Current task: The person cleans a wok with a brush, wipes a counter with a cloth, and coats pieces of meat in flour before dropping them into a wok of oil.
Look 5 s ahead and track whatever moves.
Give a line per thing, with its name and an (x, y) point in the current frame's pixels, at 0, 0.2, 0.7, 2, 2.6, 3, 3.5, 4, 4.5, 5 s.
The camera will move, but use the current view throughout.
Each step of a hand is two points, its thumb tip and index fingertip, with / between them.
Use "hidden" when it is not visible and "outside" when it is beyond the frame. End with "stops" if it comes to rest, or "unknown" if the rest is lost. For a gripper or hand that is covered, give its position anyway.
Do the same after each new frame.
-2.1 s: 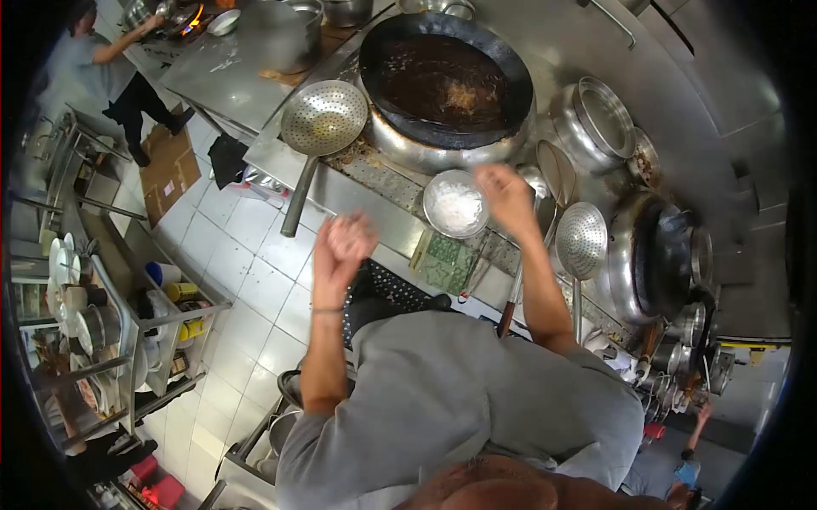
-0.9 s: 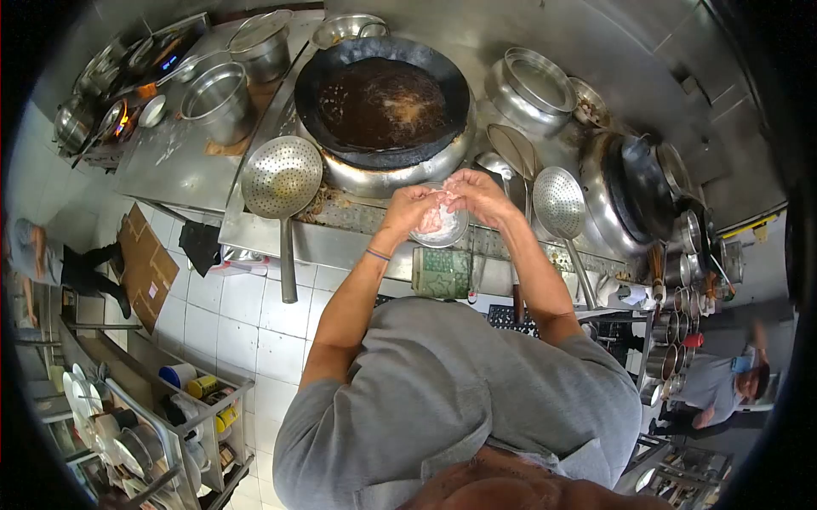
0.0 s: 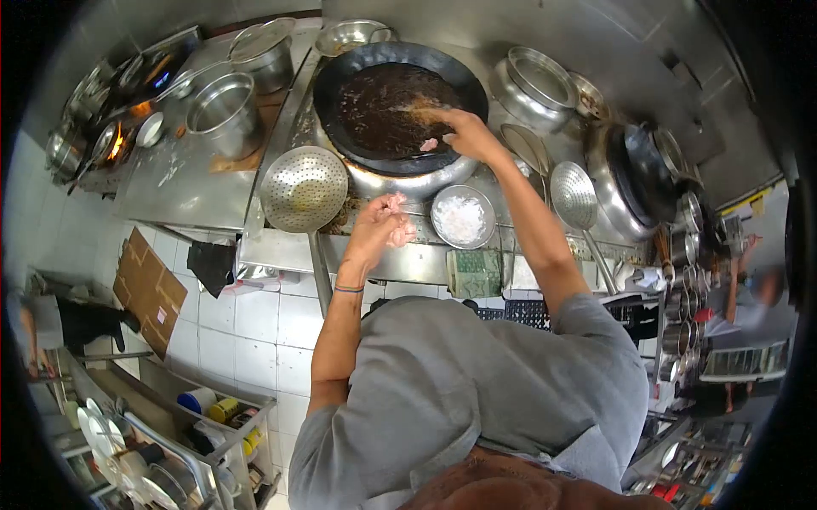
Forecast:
handful of raw meat pieces: (400, 229) (411, 213) (450, 205) (408, 225) (401, 232) (431, 226) (436, 229) (430, 229) (427, 234) (406, 223)
left hand: (405, 212)/(405, 200) (414, 215)/(419, 191) (448, 209)/(444, 190) (408, 216)/(410, 207) (397, 217)/(408, 213) (429, 212)/(440, 194) (444, 218)/(444, 219) (430, 216)/(432, 216) (427, 211)/(428, 212) (407, 204)/(406, 197)
right hand: (443, 137)/(429, 117) (428, 170)/(429, 158) (462, 192)/(454, 187) (446, 214)/(446, 214) (445, 201)/(444, 201) (453, 192)/(445, 191) (451, 217)/(449, 213) (437, 210)/(438, 205) (477, 179)/(474, 178) (484, 185)/(481, 183)

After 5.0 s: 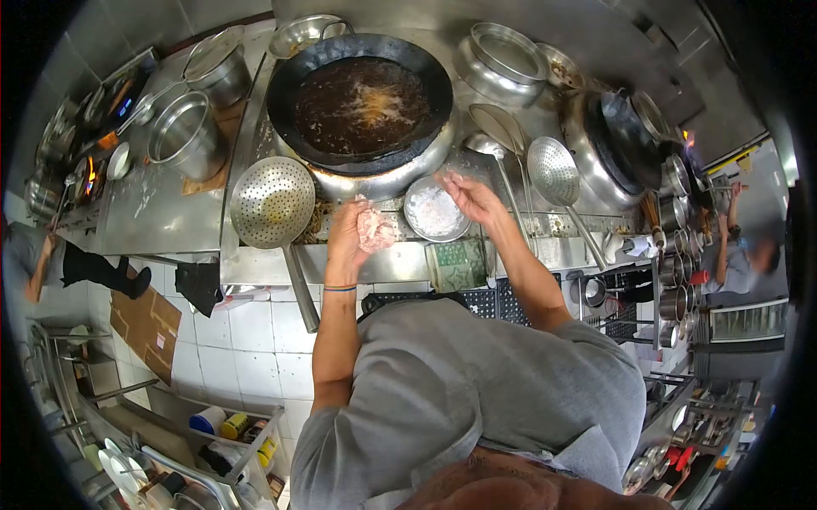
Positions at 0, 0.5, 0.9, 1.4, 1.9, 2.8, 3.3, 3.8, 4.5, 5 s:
handful of raw meat pieces: (374, 229) (356, 249) (386, 242) (462, 202) (499, 214) (380, 254) (394, 219) (415, 203) (478, 217) (471, 229)
left hand: (373, 209)/(371, 203) (332, 222)/(344, 220) (390, 236)/(380, 216) (454, 204)/(451, 184) (491, 200)/(490, 195) (352, 236)/(372, 232) (384, 203)/(394, 195) (409, 191)/(415, 191) (475, 200)/(477, 199) (460, 214)/(466, 207)
right hand: (455, 175)/(452, 172) (437, 199)/(433, 195) (437, 94)/(424, 84) (478, 187)/(466, 189) (511, 189)/(504, 185) (442, 118)/(458, 124) (408, 187)/(396, 174) (432, 180)/(431, 179) (484, 187)/(479, 187) (487, 202)/(479, 204)

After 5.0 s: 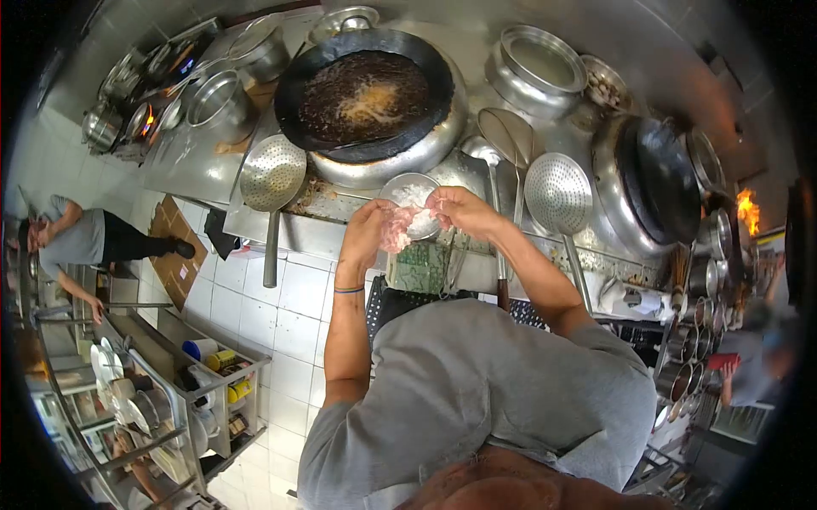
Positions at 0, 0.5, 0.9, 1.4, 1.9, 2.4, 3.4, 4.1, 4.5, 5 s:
handful of raw meat pieces: (396, 229) (338, 244) (409, 213) (358, 236) (351, 240) (385, 218) (343, 215) (378, 194) (332, 231) (357, 219)
left hand: (386, 212)/(397, 207) (329, 227)/(336, 218) (413, 197)/(420, 196) (348, 213)/(354, 210) (336, 227)/(346, 218) (376, 205)/(381, 193) (340, 220)/(344, 207) (356, 192)/(363, 172) (323, 226)/(327, 214) (354, 209)/(361, 202)
right hand: (435, 207)/(426, 208) (413, 175)/(414, 173) (412, 190)/(413, 191) (415, 164)/(420, 172) (405, 75)/(412, 69) (420, 170)/(416, 173) (389, 149)/(376, 132) (404, 193)/(399, 186) (418, 128)/(415, 121) (381, 181)/(373, 161)

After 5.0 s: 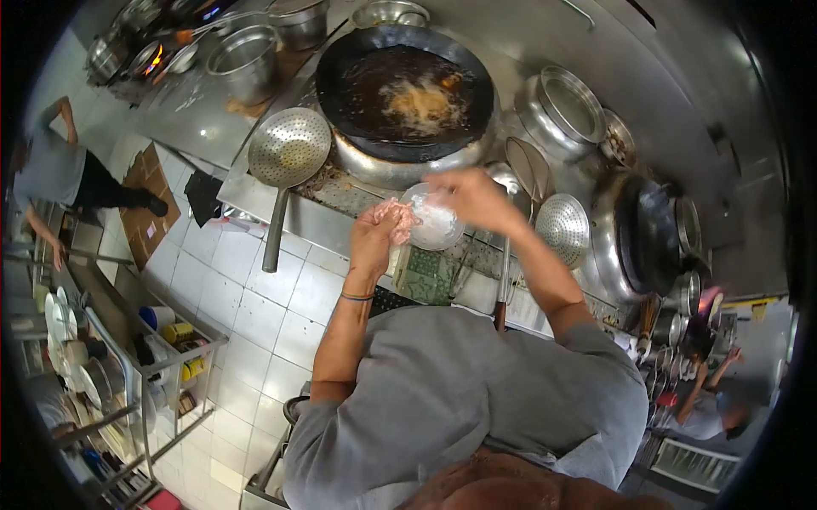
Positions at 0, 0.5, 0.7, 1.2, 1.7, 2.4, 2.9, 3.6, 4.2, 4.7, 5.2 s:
handful of raw meat pieces: (397, 221) (451, 218) (444, 223) (412, 219) (378, 212) (445, 219) (425, 224) (401, 213) (348, 230) (383, 218) (444, 212)
left hand: (398, 210)/(404, 204) (440, 218)/(448, 210) (434, 218)/(445, 216) (404, 201)/(411, 199) (375, 211)/(385, 196) (445, 219)/(448, 199) (424, 214)/(429, 209) (397, 197)/(405, 195) (343, 223)/(350, 211) (384, 218)/(384, 201) (444, 213)/(445, 196)
right hand: (436, 188)/(431, 167) (465, 210)/(455, 196) (463, 212)/(458, 194) (466, 164)/(461, 155) (437, 81)/(441, 63) (486, 199)/(480, 193) (451, 203)/(446, 199) (456, 201)/(452, 195) (446, 149)/(448, 163) (425, 148)/(418, 134) (469, 209)/(459, 196)

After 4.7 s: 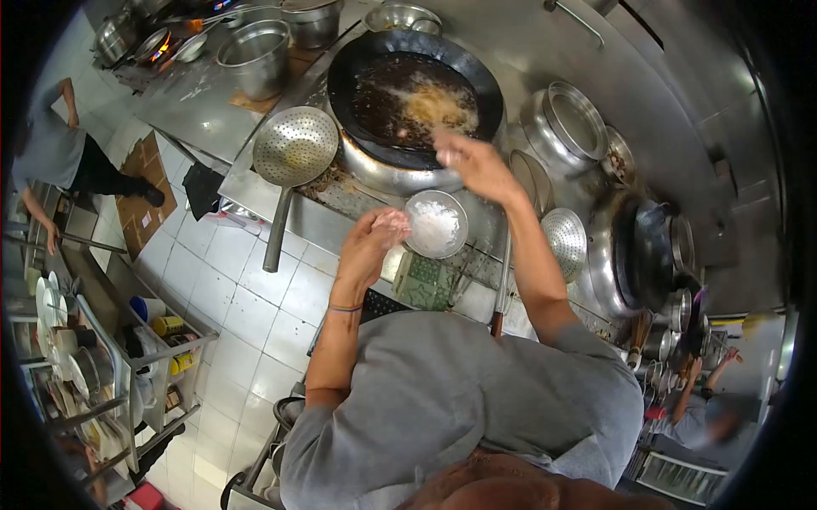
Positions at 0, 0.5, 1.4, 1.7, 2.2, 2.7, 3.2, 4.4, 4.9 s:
handful of raw meat pieces: (392, 224) (452, 222) (455, 215) (458, 220) (445, 214) (441, 216) (471, 218) (348, 235) (422, 236)
left hand: (393, 225)/(393, 207) (453, 223)/(454, 206) (450, 214)/(452, 209) (462, 219)/(464, 213) (451, 223)/(449, 219) (447, 202)/(445, 204) (471, 216)/(465, 225) (335, 223)/(346, 221) (427, 221)/(431, 222)
right hand: (438, 157)/(431, 143) (477, 220)/(468, 207) (477, 202)/(463, 205) (477, 201)/(462, 203) (465, 211)/(460, 211) (477, 206)/(469, 206) (483, 210)/(480, 203) (489, 51)/(480, 57) (422, 236)/(423, 203)

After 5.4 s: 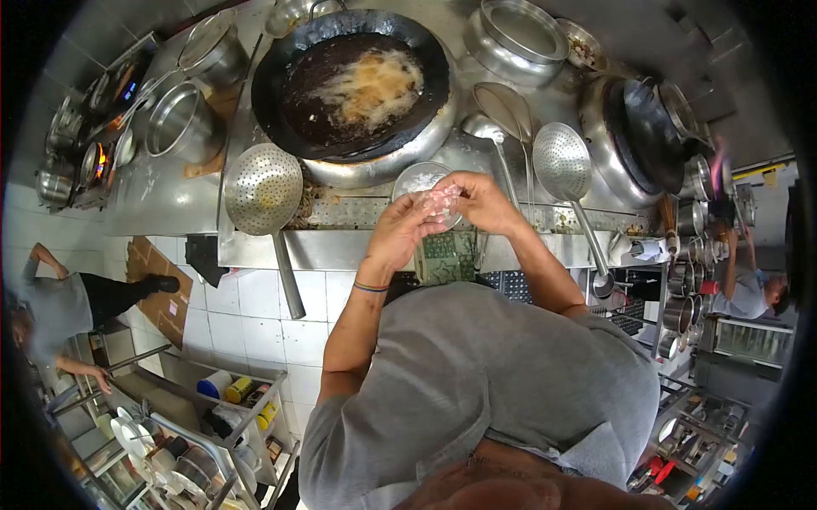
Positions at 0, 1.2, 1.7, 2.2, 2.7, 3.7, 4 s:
handful of raw meat pieces: (438, 204) (367, 240) (323, 275) (318, 281) (340, 270) (427, 221) (445, 215)
small piece of floured meat: hidden (501, 161) (481, 113) (456, 143) (469, 162) hidden hidden
left hand: (423, 199)/(433, 196) (375, 241)/(372, 240) (325, 268)/(328, 263) (313, 274)/(320, 270) (336, 263)/(342, 263) (429, 214)/(431, 220) (438, 205)/(441, 212)
right hand: (448, 199)/(436, 192) (500, 161)/(498, 158) (474, 91)/(468, 97) (454, 151)/(461, 140) (475, 143)/(467, 147) (431, 232)/(416, 210) (448, 211)/(441, 208)

